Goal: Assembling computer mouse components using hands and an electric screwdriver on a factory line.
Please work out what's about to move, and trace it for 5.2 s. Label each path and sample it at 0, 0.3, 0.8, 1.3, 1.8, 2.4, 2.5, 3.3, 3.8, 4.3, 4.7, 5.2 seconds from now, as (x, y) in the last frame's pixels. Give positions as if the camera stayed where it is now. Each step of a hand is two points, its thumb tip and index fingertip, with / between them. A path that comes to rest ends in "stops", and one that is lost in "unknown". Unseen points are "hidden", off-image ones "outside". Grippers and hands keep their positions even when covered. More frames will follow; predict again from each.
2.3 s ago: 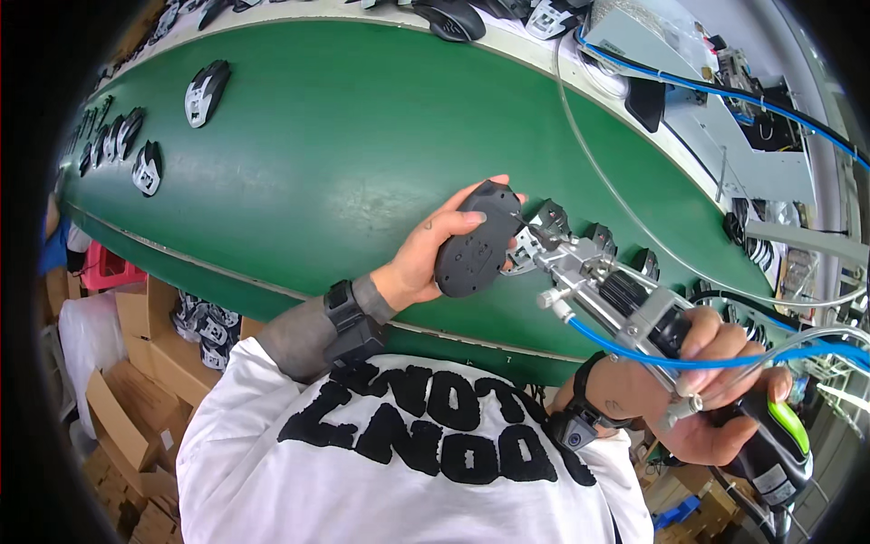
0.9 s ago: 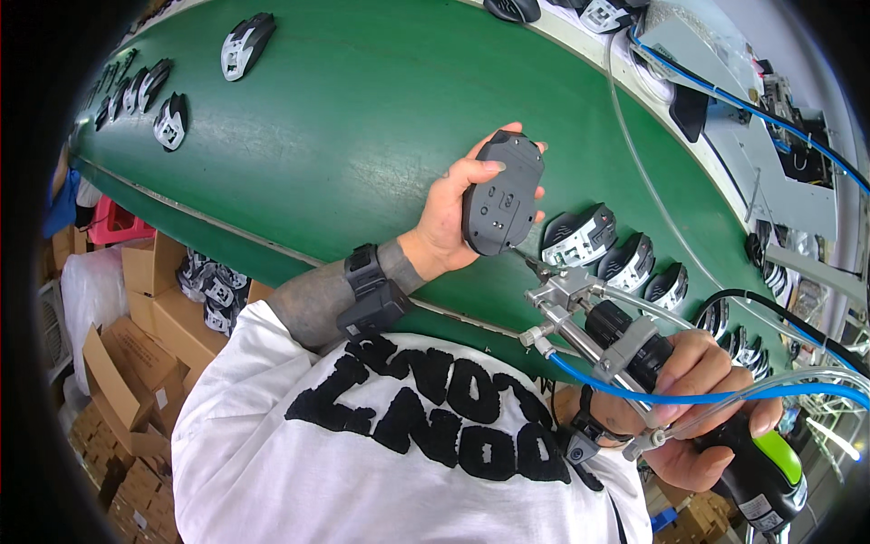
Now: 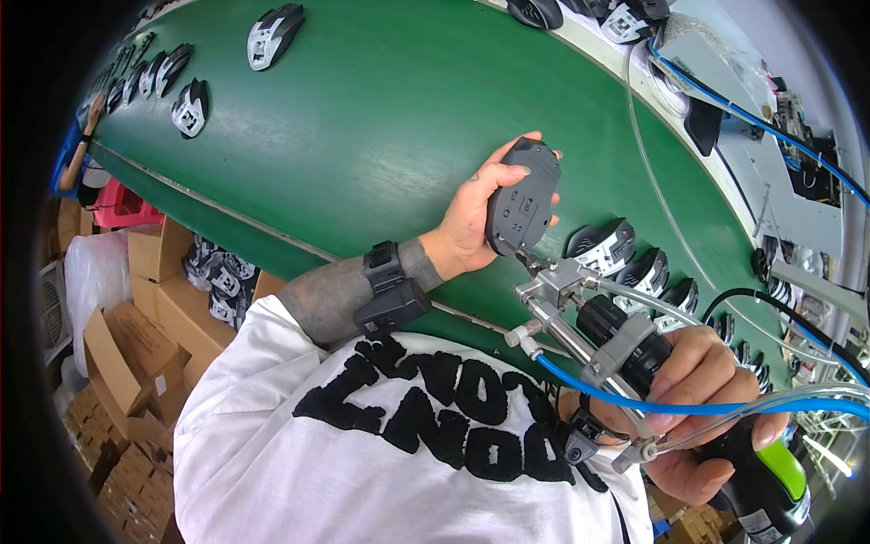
electric screwdriver with green trigger: (659, 370) (668, 380) (685, 396) (714, 411) (729, 358) (721, 340) (723, 346) (718, 354) (718, 355) (683, 389) (665, 371) (681, 400)
black and silver mouse: (522, 197) (528, 201) (592, 240) stops
black and silver mouse: (275, 37) (275, 37) (275, 37) (399, 78) (544, 215) (539, 238) (536, 242) (528, 226) (526, 233) (508, 181) (514, 188) (515, 182)
left hand: (516, 169)/(539, 140) (522, 171)/(546, 143) (563, 186)/(557, 127) (421, 98)/(422, 60) (544, 191)/(564, 163) (552, 230)/(578, 188) (549, 230)/(575, 193) (536, 211)/(569, 174) (537, 220)/(574, 185) (504, 156)/(534, 131) (512, 163)/(543, 136) (513, 158)/(528, 134)
right hand: (711, 490)/(765, 432) (710, 502)/(764, 447) (737, 452)/(771, 413) (742, 459)/(774, 412) (769, 468)/(801, 424) (775, 453)/(806, 403) (773, 461)/(807, 409) (764, 460)/(797, 413) (763, 456)/(801, 411) (722, 492)/(769, 441) (711, 477)/(764, 419) (723, 512)/(770, 467)

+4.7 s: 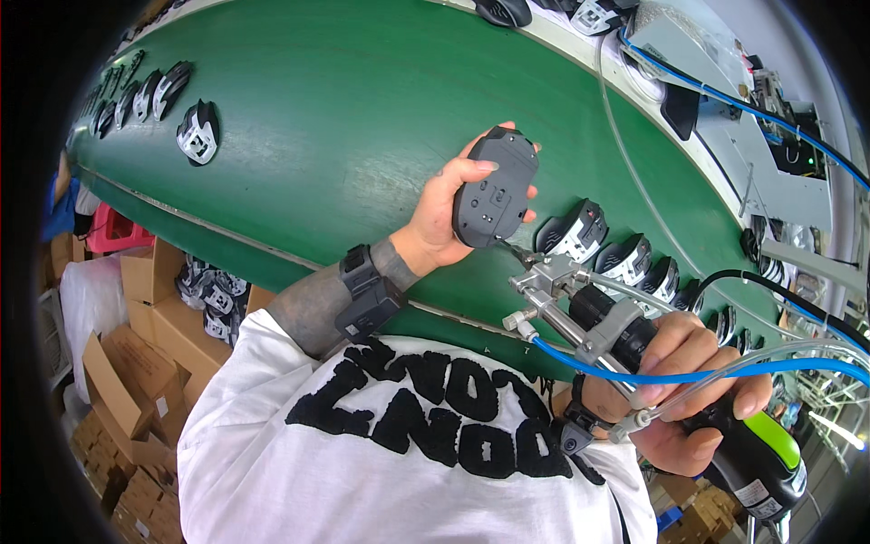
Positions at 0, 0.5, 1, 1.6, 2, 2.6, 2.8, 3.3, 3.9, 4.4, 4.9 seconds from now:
electric screwdriver with green trigger: (650, 351) (670, 384) (650, 368) (773, 520) (746, 477) (729, 466) stops
black and silver mouse: (495, 188) (494, 183) (512, 194) (554, 210) stops
black and silver mouse: hidden hidden hidden hidden hidden hidden hidden (762, 240) (762, 240) (761, 256) (759, 274)
left hand: (486, 162)/(517, 133) (488, 157)/(503, 132) (501, 167)/(520, 144) outside outside (657, 479)/(667, 461) (705, 400)/(722, 377) (756, 314)/(770, 284) (754, 281)/(774, 272) (756, 270)/(770, 264) (759, 286)/(777, 266)
right hand: (710, 457)/(761, 393) (728, 493)/(774, 443) (698, 464)/(759, 396) (735, 413)/(751, 350) (683, 382)/(707, 354) (635, 411)/(652, 398) (659, 418)/(671, 405) (748, 347)/(765, 338) (774, 270)/(784, 274) (773, 269)/(780, 268) (770, 265)/(773, 257)

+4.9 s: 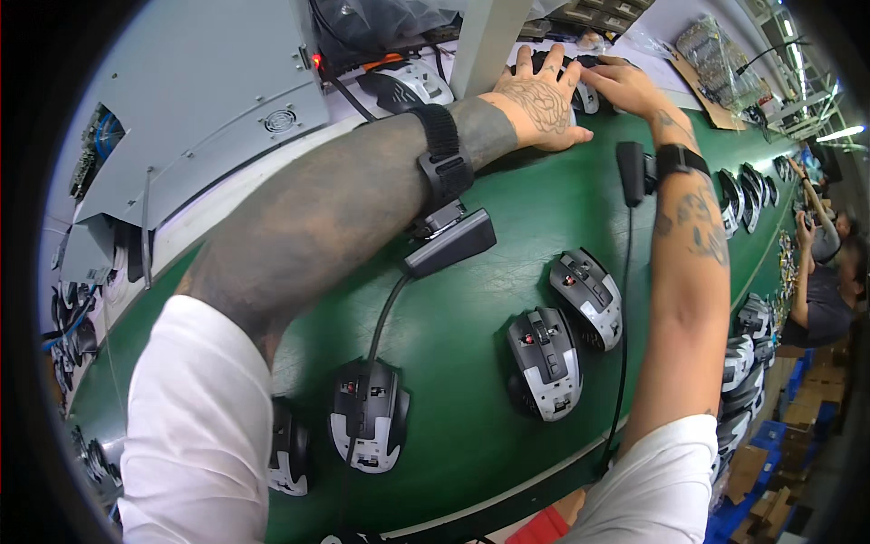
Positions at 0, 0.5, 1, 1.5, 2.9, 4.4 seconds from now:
black and silver mouse: (540, 127) (556, 166) (538, 201) (441, 254) (113, 370) (113, 370)
black and silver mouse: (546, 68) hidden hidden hidden (131, 374) (131, 374)
black and silver mouse: (585, 87) (592, 106) (593, 162) (524, 209) (145, 364) (145, 364)
black and silver mouse: (608, 76) (629, 114) (620, 142) (566, 180) (171, 351) (171, 351)
small black case: (382, 139) (382, 139) (382, 139) (382, 139) (386, 121) hidden
left hand: (587, 131)/(577, 65) (596, 148)/(596, 87) (583, 194)/(593, 153) (518, 242)/(523, 204) outside unknown
right hand: (583, 78)/(585, 65) (629, 80)/(633, 69) (607, 117)/(617, 100) (541, 146)/(582, 121) (356, 144)/(364, 145) unknown

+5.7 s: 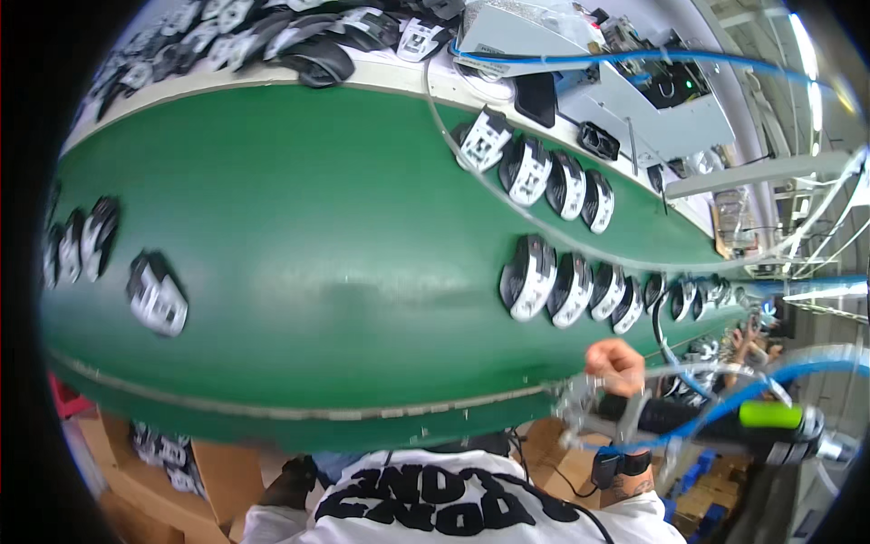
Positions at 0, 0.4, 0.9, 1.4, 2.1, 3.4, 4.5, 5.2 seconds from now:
electric screwdriver with green trigger: (707, 422) (707, 422) (707, 422) (707, 422) (707, 422) (704, 382) (657, 287) (678, 299)
black and silver mouse: (483, 139) (483, 139) (483, 139) (472, 138) (139, 209) stops
black and silver mouse: (525, 169) (525, 169) (525, 169) (522, 179) (156, 252) stops
black and silver mouse: (565, 185) (565, 185) (587, 194) (566, 191) (210, 229) stops
black and silver mouse: (598, 201) (598, 201) (593, 203) (589, 205) (324, 189) (288, 176) (392, 268) (393, 270)
black and silver mouse: (158, 292) (158, 292) (158, 292) (158, 292) (179, 281) (88, 323) stops
left hand: (303, 431)/(303, 427) (283, 449)/(289, 447) (406, 379)/(413, 334) (542, 185)/(523, 133) (210, 268)/(164, 239) (313, 200)/(301, 152) (379, 233)/(412, 196) (385, 233)/(414, 204)
right hand: (594, 369)/(592, 361) (620, 210)/(634, 190) (575, 192)/(593, 169) (556, 195)/(574, 167) (479, 255)/(463, 215) (754, 387)/(767, 315) (777, 340)/(755, 275) (785, 360)/(774, 297)

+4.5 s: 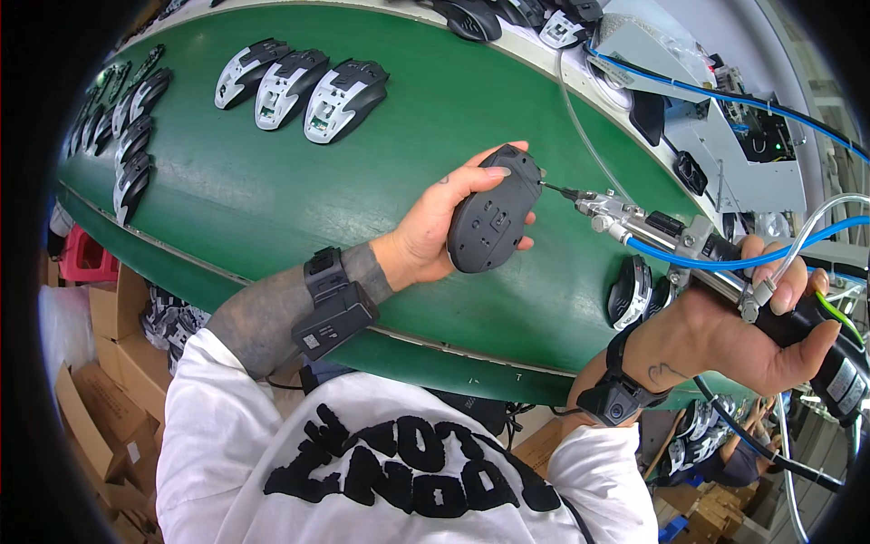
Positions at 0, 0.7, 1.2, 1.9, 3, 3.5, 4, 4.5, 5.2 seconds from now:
electric screwdriver with green trigger: (741, 279) (755, 294) (735, 268) (697, 314) (691, 310) (754, 332) (767, 290) (755, 265) (752, 267)
black and silver mouse: (344, 99) (344, 99) (344, 99) (344, 99) (344, 99) (391, 105) (490, 180) (489, 188) (488, 200)
black and silver mouse: (493, 209) (491, 214) (488, 221) (459, 164) (466, 177) (544, 182) stops
left hand: (495, 170)/(526, 154) (498, 174)/(524, 163) (500, 184)/(529, 171) (460, 122)/(492, 104) (476, 134)/(502, 122) (430, 128)/(421, 78) (503, 145)/(525, 134) unknown
right hand: (826, 348)/(817, 284) (829, 369)/(828, 308) (827, 348)/(822, 286) (809, 416)/(821, 314) (811, 439)/(829, 322) (828, 400)/(837, 337) (838, 386)/(848, 317) (837, 368)/(841, 297) (838, 371)/(839, 300)

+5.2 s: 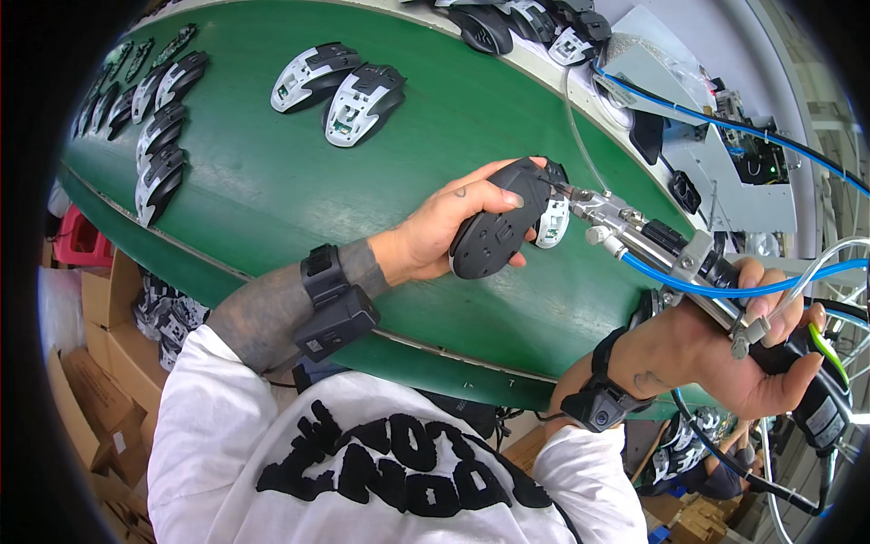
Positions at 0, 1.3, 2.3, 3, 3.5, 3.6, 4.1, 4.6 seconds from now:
electric screwdriver with green trigger: (731, 288) (739, 290) (728, 337) (696, 314) (755, 301) (750, 291) (750, 275) (748, 265)
black and silver mouse: (363, 105) (363, 105) (363, 105) (363, 105) (454, 150) (472, 181) (490, 185) (491, 188)
black and silver mouse: (499, 219) (466, 172) (450, 157) (459, 175) (533, 227) stops
left hand: (517, 198)/(543, 169) (490, 167)/(489, 125) (476, 138)/(474, 108) (480, 146)/(493, 119) (461, 182)/(473, 133) (475, 218)/(501, 177) (501, 149)/(526, 135) (501, 152)/(528, 135)
right hand: (809, 382)/(811, 319) (817, 366)/(817, 315) (813, 444)/(796, 404) (809, 439)/(827, 329) (836, 361)/(839, 294) (838, 359)/(840, 296) (831, 373)/(837, 313) (839, 355)/(839, 300)

